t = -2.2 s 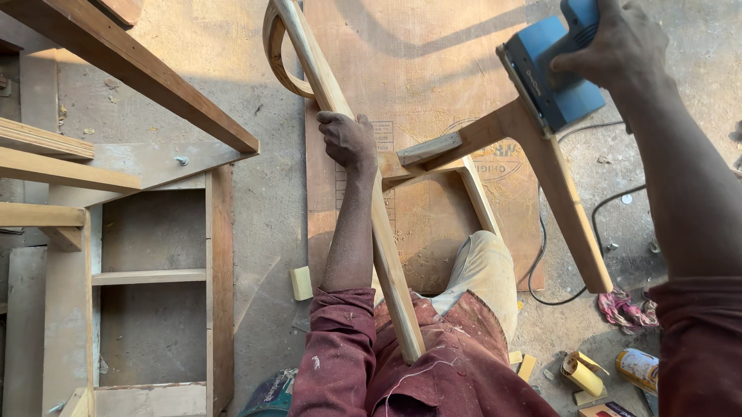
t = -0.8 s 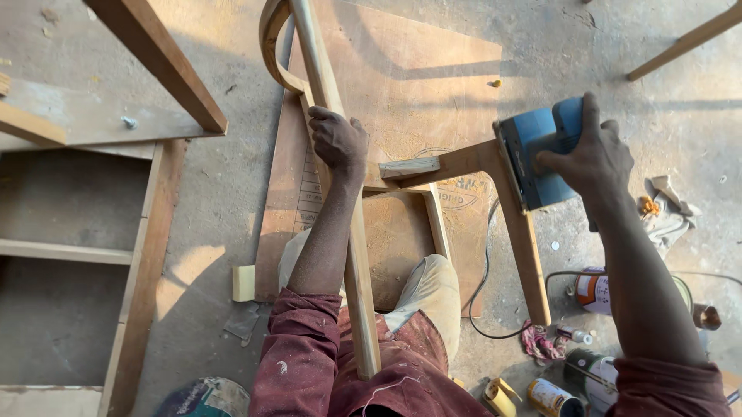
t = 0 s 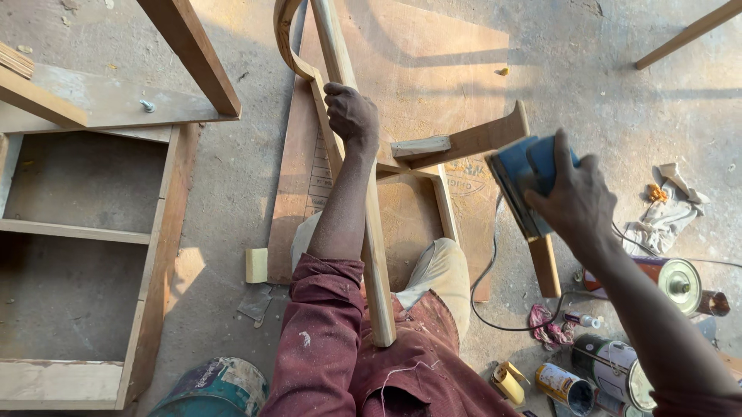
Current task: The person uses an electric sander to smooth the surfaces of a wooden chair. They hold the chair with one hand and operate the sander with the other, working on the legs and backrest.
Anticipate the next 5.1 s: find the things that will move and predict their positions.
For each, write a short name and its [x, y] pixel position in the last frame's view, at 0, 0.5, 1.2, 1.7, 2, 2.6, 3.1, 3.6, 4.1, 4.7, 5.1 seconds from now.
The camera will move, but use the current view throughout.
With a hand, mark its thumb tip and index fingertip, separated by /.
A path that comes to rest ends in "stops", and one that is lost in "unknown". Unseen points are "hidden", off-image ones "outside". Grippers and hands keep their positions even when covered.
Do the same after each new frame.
blue electric sander: [531, 181] [579, 274] [557, 223] [588, 266] [591, 274] [598, 292] [577, 228] [559, 226] [527, 122] [495, 130] [474, 170]
wooden chair frame: [394, 160] [395, 161] [395, 161] [403, 157] [401, 158] [401, 160] [400, 153] [382, 155] stops
left hand: [358, 93]/[328, 90] [505, 219]/[487, 189] [558, 235]/[540, 191] [573, 286]/[585, 240] [581, 292]/[592, 244] [592, 313]/[607, 265] [589, 251]/[584, 198] [570, 249]/[573, 205] [535, 122]/[522, 77] [504, 116]/[474, 93] [488, 163]/[457, 133]
right hand: [522, 192]/[563, 133] [563, 277]/[640, 237] [561, 304]/[596, 292] [568, 263]/[553, 252] [564, 260]/[552, 250] [548, 264]/[541, 262] [548, 257]/[525, 243] [534, 261]/[516, 259] [501, 272]/[527, 266] [503, 264]/[525, 261] [504, 265]/[526, 258]

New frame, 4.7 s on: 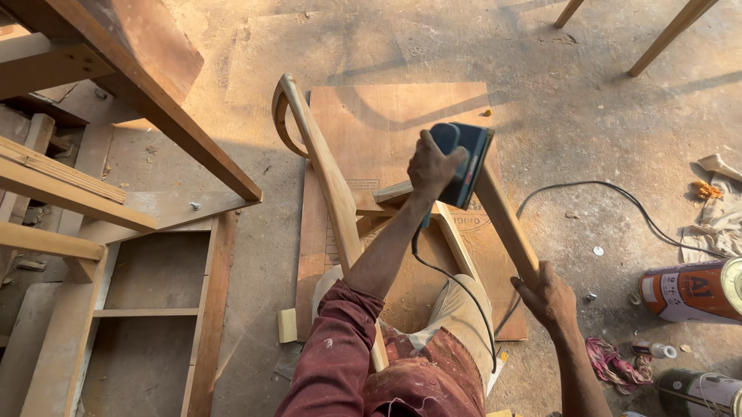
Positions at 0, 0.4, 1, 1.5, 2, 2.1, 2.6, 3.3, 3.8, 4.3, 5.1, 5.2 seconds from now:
blue electric sander: [458, 162] [447, 198] [455, 158] [471, 198] [451, 139] [450, 135] [480, 198] [462, 146] [476, 181] [479, 208] [447, 161] [451, 173]
left hand: [460, 150]/[432, 139] [453, 189]/[426, 173] [458, 142]/[431, 134] [477, 194]/[451, 170] [445, 117]/[422, 115] [446, 111]/[423, 111] [481, 195]/[457, 174] [460, 131]/[436, 121] [477, 169]/[452, 153] [483, 197]/[454, 181] [446, 141]/[419, 139] [449, 157]/[423, 154]
right hand: [513, 281]/[536, 274] [516, 282]/[538, 271] [518, 276]/[536, 271] [510, 287]/[532, 275] [510, 287]/[533, 277] [510, 284]/[534, 277] [543, 267]/[530, 265] [534, 267]/[525, 266] [545, 261]/[528, 258] [547, 261]/[530, 255] [535, 259]/[527, 256] [535, 260]/[527, 256]

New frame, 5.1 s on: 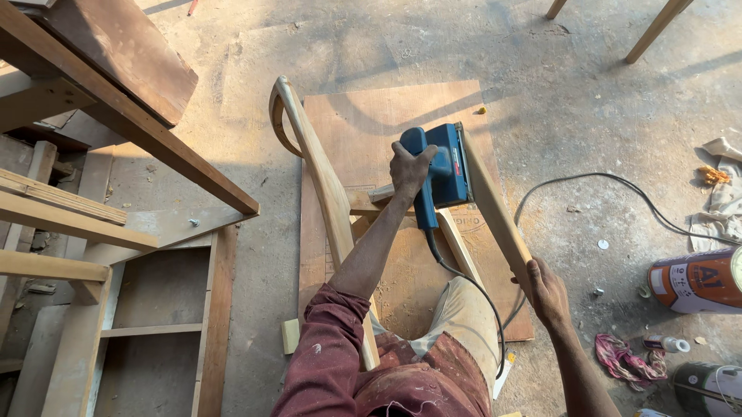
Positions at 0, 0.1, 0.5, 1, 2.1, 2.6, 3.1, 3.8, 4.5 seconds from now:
blue electric sander: [437, 169] [441, 180] [442, 165] [434, 160] [508, 261] [486, 223] [512, 271] [492, 240] [516, 267]
wooden chair frame: [373, 205] [376, 205] [374, 204] [374, 198] [391, 213] stops
left hand: [434, 149]/[408, 149] [438, 165]/[413, 163] [438, 143]/[414, 142] [430, 140]/[407, 140] [504, 281]/[479, 240] [486, 229]/[460, 199] [512, 287]/[486, 252] [495, 240]/[465, 218] [523, 273]/[491, 243]
right hand: [530, 262]/[524, 260] [530, 263]/[524, 259] [526, 265]/[523, 259] [527, 260]/[523, 257] [574, 272]/[534, 260] [568, 265]/[520, 260] [561, 261]/[518, 261] [556, 256]/[512, 252] [557, 256]/[521, 255]

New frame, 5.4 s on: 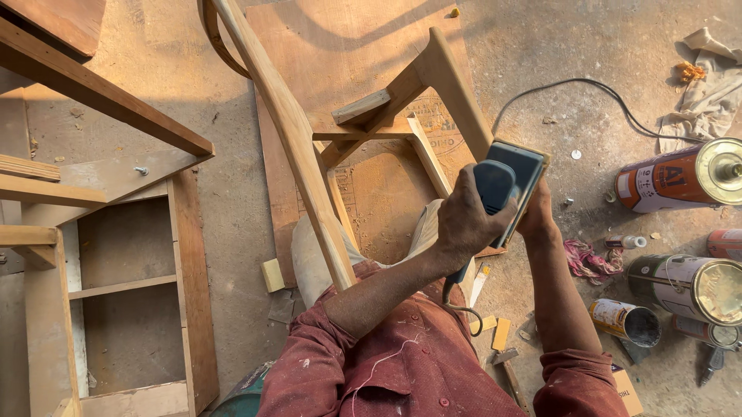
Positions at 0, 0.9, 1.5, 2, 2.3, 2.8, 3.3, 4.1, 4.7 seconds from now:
blue electric sander: [506, 192] [480, 132] [506, 192] [479, 129] [455, 79] [438, 1] [482, 67] [484, 171] [472, 182]
wooden chair frame: [359, 130] [361, 129] [357, 130] [359, 127] [355, 126] [340, 119] [356, 121] stops
left hand: [515, 200]/[480, 169] [490, 127]/[454, 100] [513, 205]/[480, 170] [486, 129]/[449, 101] [463, 60]/[427, 41] outside [493, 59]/[474, 7] [490, 174]/[457, 144] [474, 182]/[442, 160]
right hand: [538, 166]/[506, 166] [541, 166]/[496, 165] [532, 166]/[505, 167] [536, 168]/[495, 168] [518, 174]/[496, 168] [515, 164]/[501, 161] [522, 160]/[500, 159] [537, 161]/[491, 164] [534, 162]/[493, 162]

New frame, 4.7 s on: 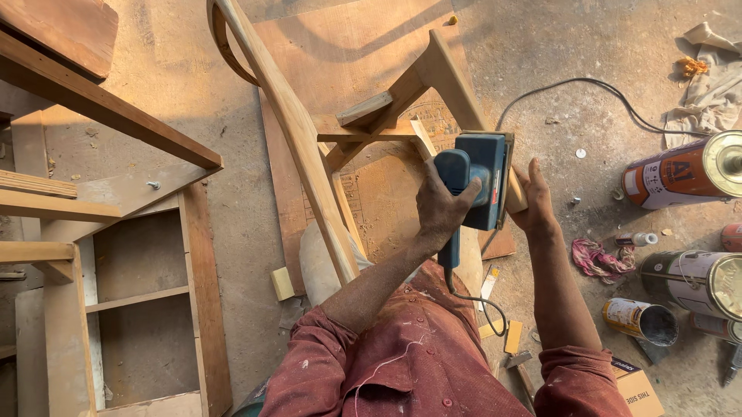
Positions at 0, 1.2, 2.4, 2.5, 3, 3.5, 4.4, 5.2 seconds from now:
blue electric sander: [475, 182] [465, 177] [467, 163] [468, 158] [495, 206] [476, 154] [499, 211] [445, 113]
left hand: [478, 181]/[445, 162] [468, 172]/[435, 155] [471, 156]/[439, 141] [474, 150]/[440, 135] [499, 209]/[465, 182] [478, 143]/[445, 128] [500, 221]/[467, 188] [444, 101]/[412, 87]
right hand: [537, 161]/[497, 164] [535, 159]/[494, 158] [537, 171]/[496, 163] [538, 172]/[497, 164] [541, 177]/[503, 169] [541, 172]/[498, 163] [539, 179]/[500, 172] [512, 184]/[493, 174]

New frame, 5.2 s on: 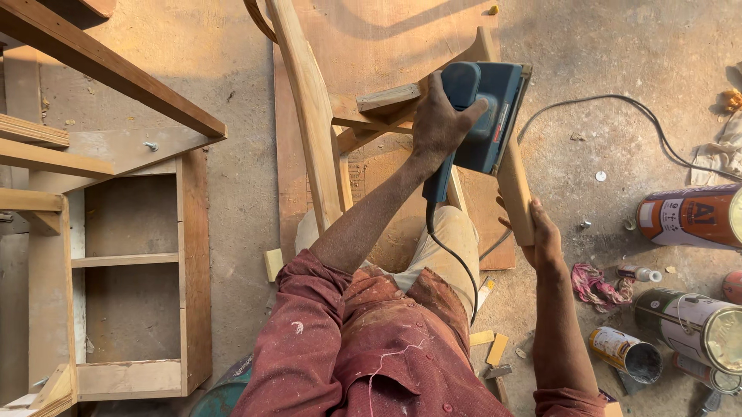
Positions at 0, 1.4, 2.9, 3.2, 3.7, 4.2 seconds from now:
blue electric sander: [481, 116] [472, 77] [451, 59] [433, 80] [425, 52] [427, 54]
wooden chair frame: [383, 117] [381, 105] [376, 111] [370, 105] [367, 100] [367, 95]
left hand: [483, 103]/[450, 81] [479, 55]/[442, 45] [454, 26]/[414, 26] [430, 46]/[396, 50] [417, 14]/[388, 26] [418, 20]/[393, 31]
right hand: [535, 200]/[515, 186] [516, 194]/[518, 174] [497, 196]/[519, 174] [502, 201]/[519, 178] stops

